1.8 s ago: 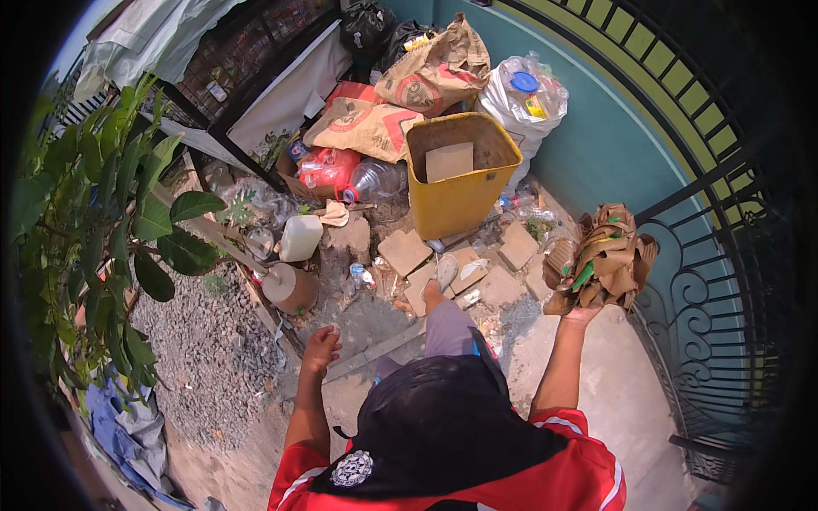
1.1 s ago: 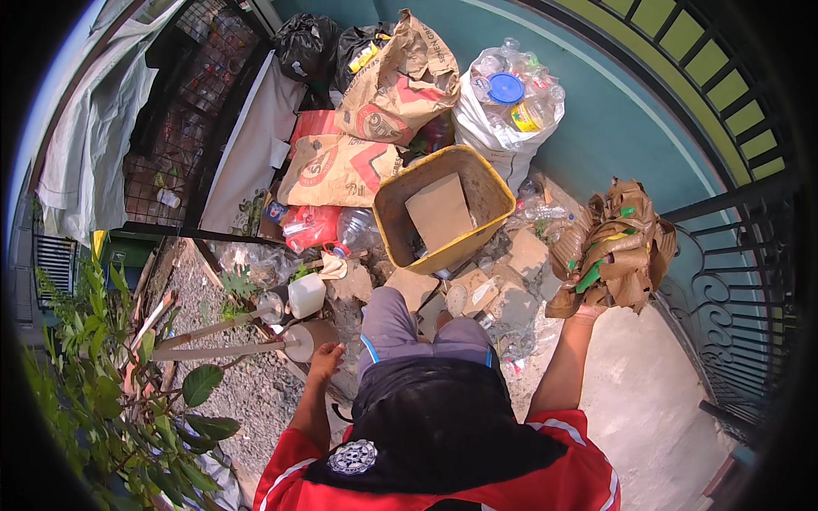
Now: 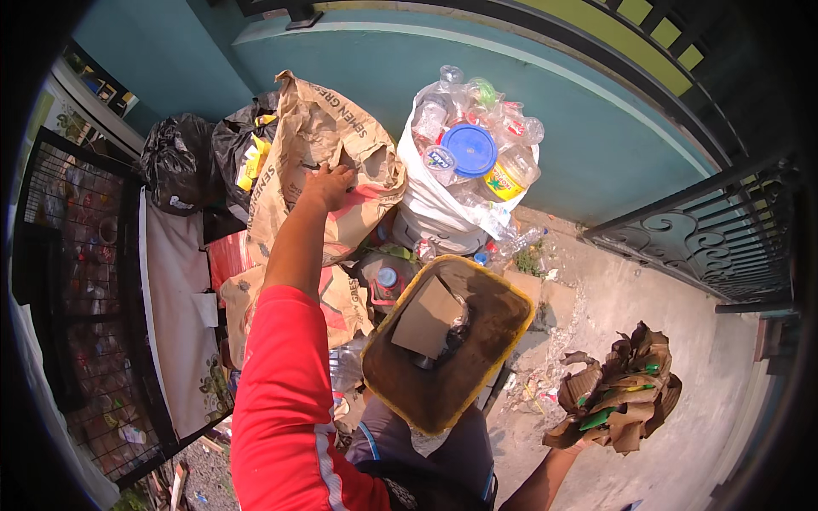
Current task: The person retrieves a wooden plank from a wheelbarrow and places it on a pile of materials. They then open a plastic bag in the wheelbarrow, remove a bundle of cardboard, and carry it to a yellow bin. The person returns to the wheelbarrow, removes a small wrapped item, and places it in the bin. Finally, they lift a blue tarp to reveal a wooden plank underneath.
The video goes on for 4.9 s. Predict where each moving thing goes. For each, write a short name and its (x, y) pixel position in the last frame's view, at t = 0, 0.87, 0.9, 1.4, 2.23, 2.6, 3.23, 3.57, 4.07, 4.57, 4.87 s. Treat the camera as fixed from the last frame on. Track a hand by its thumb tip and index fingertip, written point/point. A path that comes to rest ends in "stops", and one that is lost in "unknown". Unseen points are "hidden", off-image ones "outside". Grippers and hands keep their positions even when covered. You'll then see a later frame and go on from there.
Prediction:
bundle of torn brown cardboard: (619, 393) (517, 299) (509, 297) (324, 264) hidden hidden hidden hidden hidden hidden hidden
open brown paper cement sack: (327, 164) (289, 206) (288, 203) (247, 215) (274, 155) (344, 183) (490, 265) (562, 296) (562, 296) hidden hidden
left hand: (340, 194)/(348, 174) (286, 288)/(291, 280) (285, 290)/(290, 282) (293, 320)/(296, 301) (249, 199)/(250, 190) (308, 218)/(314, 199) (440, 331)/(440, 295) (540, 337)/(553, 307) (589, 344)/(597, 321) (603, 284)/(602, 279) (677, 313)/(672, 306)
right hand: (617, 399)/(606, 381) (537, 313)/(508, 296) (530, 310)/(501, 293) (374, 252)/(346, 253) (584, 344)/(584, 335) (579, 466)/(581, 468) (581, 488)/(581, 490) outside outside (569, 478)/(562, 482) (583, 473)/(571, 476)

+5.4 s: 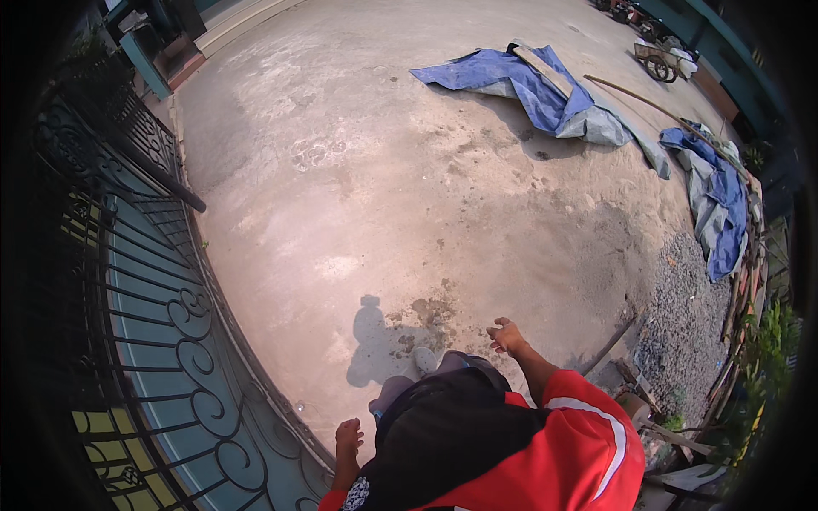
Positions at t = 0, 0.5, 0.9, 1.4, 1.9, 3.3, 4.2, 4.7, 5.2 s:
blue and silver tarp: (537, 92) (537, 92) (537, 92) (537, 92) (537, 92) (561, 103) (557, 69) (557, 76) (548, 77)
left hand: (359, 419)/(357, 419) (303, 296)/(305, 302) (305, 128)/(304, 131) (320, 130)/(320, 136) (361, 47)/(359, 51) (553, 56)/(541, 51) (579, 45)/(581, 47) (564, 41)/(563, 43) (538, 55)/(543, 57)
right hand: (490, 331)/(497, 323) (431, 209)/(437, 212) (431, 221)/(430, 228) (423, 66)/(424, 69) (431, 118)/(430, 120) (514, 88)/(507, 98) (558, 81)/(558, 87) (515, 117)/(513, 122) (555, 60)/(564, 70)

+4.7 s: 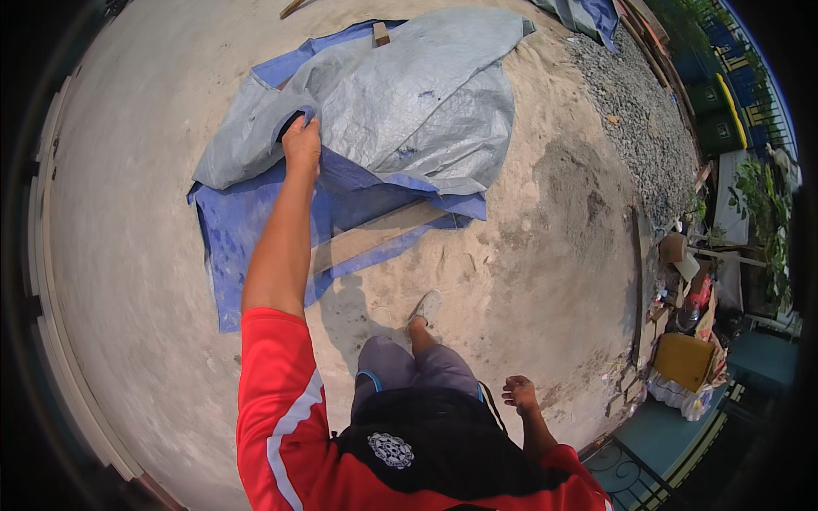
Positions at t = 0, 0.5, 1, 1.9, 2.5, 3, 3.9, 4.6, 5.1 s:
blue and silver tarp: (358, 153) (340, 162) (356, 162) (541, 232) (675, 232) (595, 161) (596, 179) (611, 191) (619, 187)
left hand: (315, 115)/(311, 112) (430, 319)/(442, 310) (396, 332)/(399, 312) (594, 215)/(581, 187) (761, 184)/(757, 183) (707, 263)/(705, 256) (681, 277)/(678, 253) (699, 300)/(695, 299) (707, 304)/(704, 298)
right hand: (507, 377)/(507, 377) (423, 240)/(442, 214) (471, 229)/(471, 217) (635, 368)/(643, 350) (713, 323)/(702, 320) (691, 312)/(693, 315) (706, 205)/(701, 202) (710, 272)/(704, 275) (706, 282)/(700, 277)

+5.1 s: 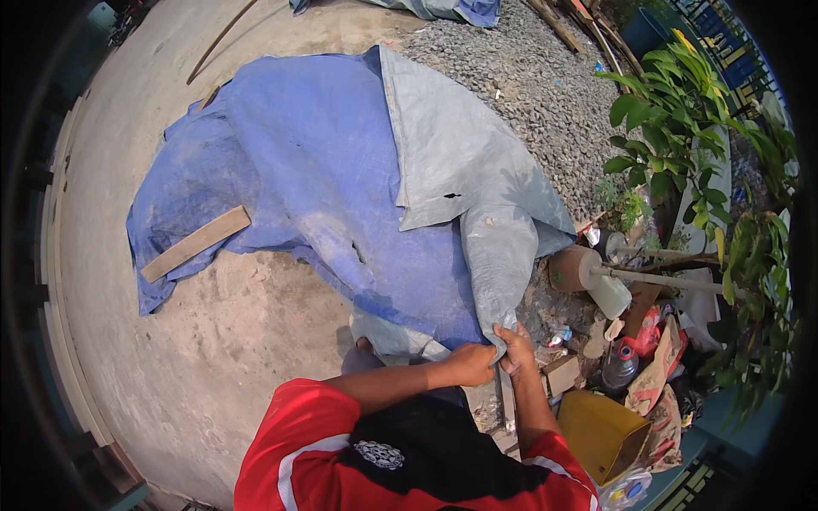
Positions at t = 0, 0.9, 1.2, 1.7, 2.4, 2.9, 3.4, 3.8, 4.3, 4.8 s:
blue and silver tarp: (351, 185) (303, 151) (303, 151) (303, 151) (303, 151) (186, 246) (168, 219) (159, 234) (166, 245) (160, 240)
wide flat wooden plank: (196, 243) (196, 243) (196, 243) (196, 243) (190, 264) (174, 288) (164, 276) (230, 352) (252, 394) (253, 386)
left hand: (491, 372)/(491, 359) (312, 420)/(310, 419) (294, 444)/(297, 443) (191, 377)/(198, 377) (181, 289)/(185, 292) (180, 280)/(182, 284) (158, 316)/(161, 314) (139, 304)/(144, 301) (146, 312)/(149, 312) (139, 328)/(143, 328)
right hand: (500, 325)/(504, 315) (469, 294)/(477, 288) (331, 312)/(340, 304) (259, 304)/(266, 302) (180, 257)/(180, 247) (167, 275)/(166, 268) (149, 319)/(153, 313) (197, 386)/(202, 386) (213, 419)/(219, 419) (214, 412)/(220, 411)

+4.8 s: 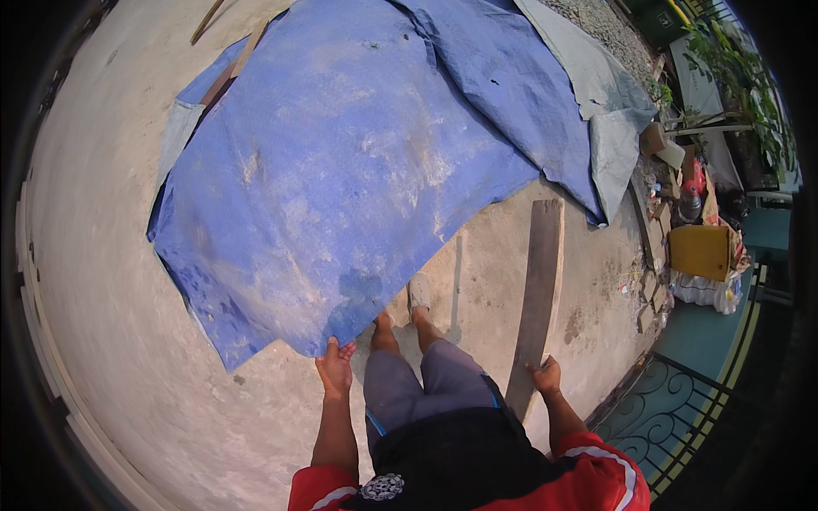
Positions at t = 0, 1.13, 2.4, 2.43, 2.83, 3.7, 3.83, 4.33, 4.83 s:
blue and silver tarp: (358, 147) (321, 177) (342, 188) (343, 188) (347, 186) (362, 189) (358, 191) (349, 108) (349, 108)
wide flat wooden plank: (539, 304) (535, 157) (350, 225) stops
left hand: (332, 337)/(335, 335) (358, 328)/(365, 342) (356, 301)/(354, 298) (357, 302)/(354, 299) (356, 306)/(356, 301) (356, 328)/(354, 328) (356, 327)/(354, 327) (353, 310)/(342, 314) (369, 374)/(366, 375)
right hand: (528, 366)/(533, 359) (552, 160)/(562, 152) (385, 219)/(383, 227) (392, 222)/(390, 232) (417, 216)/(400, 227) (445, 251)/(445, 255) (445, 253)/(448, 256) (450, 270)/(464, 271) (462, 317)/(469, 315)

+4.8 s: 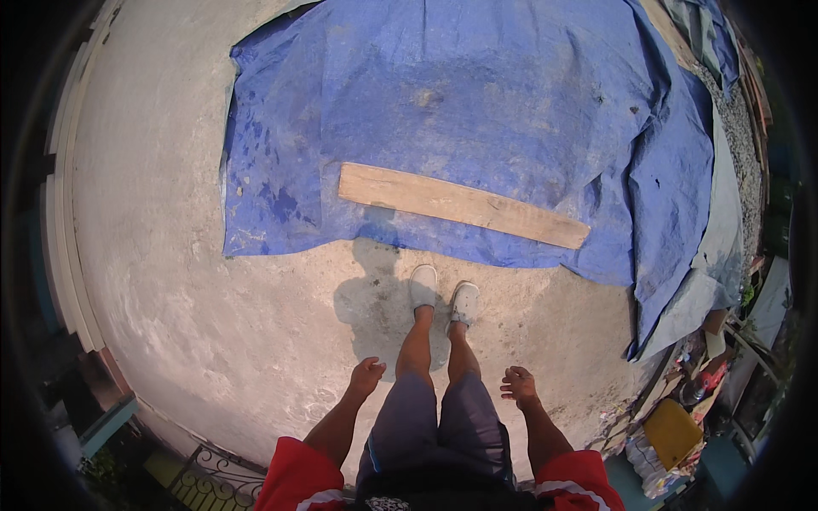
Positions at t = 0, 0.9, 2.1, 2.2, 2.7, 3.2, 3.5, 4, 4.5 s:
left hand: (384, 366)/(377, 360) (217, 399)/(221, 395) (100, 185)/(105, 190) (95, 161)/(97, 163) (125, 49)/(128, 51) (149, 21)/(149, 24) outside outside unknown
right hand: (507, 371)/(509, 369) (330, 351)/(350, 345) (155, 121)/(162, 125) (141, 125)/(150, 129) (173, 28)/(178, 32) outside outside outside unknown

